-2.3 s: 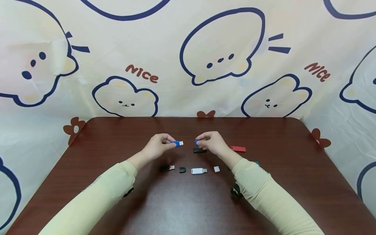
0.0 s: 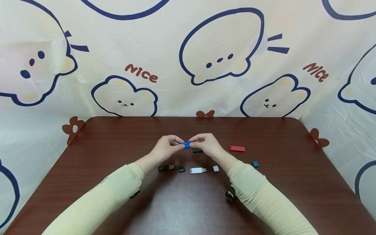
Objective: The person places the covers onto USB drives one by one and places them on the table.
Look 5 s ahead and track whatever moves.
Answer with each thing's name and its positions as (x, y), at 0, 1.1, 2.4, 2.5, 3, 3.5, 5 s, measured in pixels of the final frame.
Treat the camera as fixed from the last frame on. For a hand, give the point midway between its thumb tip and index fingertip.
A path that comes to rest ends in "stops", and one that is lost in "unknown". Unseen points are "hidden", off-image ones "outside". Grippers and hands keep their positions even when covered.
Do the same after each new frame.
blue USB drive: (184, 145) (184, 144) (186, 144) (186, 144) (186, 144) (185, 145) (172, 147)
blue USB cap: (189, 144) (190, 143) (191, 144) (191, 144) (191, 144) (191, 145) (178, 147)
left hand: (181, 146) (180, 144) (182, 145) (182, 145) (183, 144) (184, 147) (169, 148)
right hand: (186, 143) (187, 141) (187, 142) (188, 142) (188, 141) (189, 142) (196, 138)

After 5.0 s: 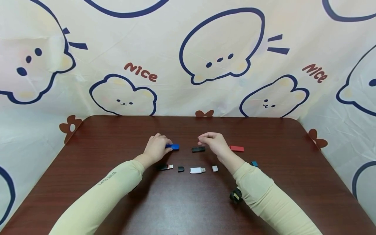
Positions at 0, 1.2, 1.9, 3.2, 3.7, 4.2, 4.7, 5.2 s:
rounded black USB drive: (165, 168) (165, 168) (165, 168) (162, 161) (161, 161) (162, 160) (165, 157) (168, 156)
black USB cap: (181, 169) (181, 169) (181, 169) (181, 169) (180, 168) (180, 167) (184, 160) (187, 156)
left hand: (169, 147) (167, 149) (165, 160) (158, 163) (157, 163) (158, 162) (161, 159) (164, 157)
right hand: (196, 138) (198, 139) (199, 140) (182, 159) (175, 170) (176, 170) (180, 162) (182, 157)

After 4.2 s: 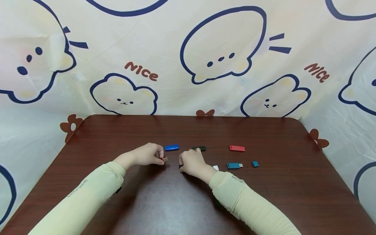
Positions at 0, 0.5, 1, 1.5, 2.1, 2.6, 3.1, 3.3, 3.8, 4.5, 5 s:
rounded black USB drive: (162, 159) (165, 156) (168, 155) (173, 155) (176, 154) (177, 154) stops
black USB cap: (180, 167) (184, 160) (188, 156) (189, 154) (187, 154) (185, 154) stops
left hand: (158, 162) (161, 158) (165, 157) (168, 155) (170, 154) (172, 155) (173, 156) (173, 156) (173, 156) stops
right hand: (177, 169) (181, 162) (183, 157) (186, 154) (183, 153) stops

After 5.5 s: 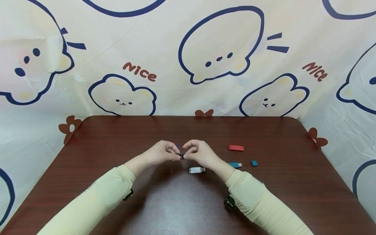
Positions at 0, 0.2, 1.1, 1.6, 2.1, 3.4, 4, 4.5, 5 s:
rounded black USB drive: (179, 155) (179, 154) (178, 153) (178, 153) (175, 155) (165, 164) (165, 165) (164, 165) (162, 166)
black USB cap: (183, 156) (183, 154) (186, 153) (185, 154) (182, 155) (172, 165) (172, 165) (173, 165) hidden
left hand: (176, 157) (175, 154) (174, 156) (177, 155) (171, 158) (161, 167) (160, 167) (170, 163) (192, 171)
right hand: (180, 152) (181, 151) (183, 153) (182, 153) (185, 152) (190, 152) (194, 154) (201, 154) (206, 153)

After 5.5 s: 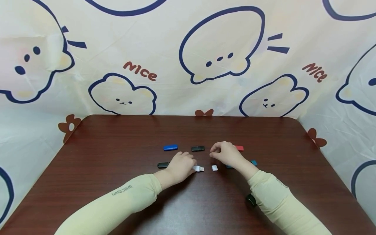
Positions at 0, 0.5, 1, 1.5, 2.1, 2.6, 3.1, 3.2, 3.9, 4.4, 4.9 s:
white USB drive: (197, 168) (195, 163) (193, 162) (193, 159) (195, 158) (196, 157) stops
white USB cap: (214, 168) (213, 168) (213, 168) (212, 164) (211, 155) (210, 155) (208, 156) stops
left hand: (190, 170) (190, 165) (189, 164) (188, 162) (190, 159) stops
right hand: (207, 154) (210, 166) (210, 169) (208, 165) (206, 155) (205, 155) (203, 156) stops

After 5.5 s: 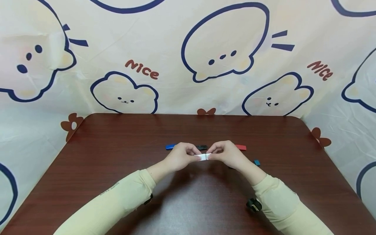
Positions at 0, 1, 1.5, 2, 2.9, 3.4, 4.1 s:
right hand: (204, 156) (203, 157) (204, 157) (204, 158) (204, 157) (203, 158) (218, 155)

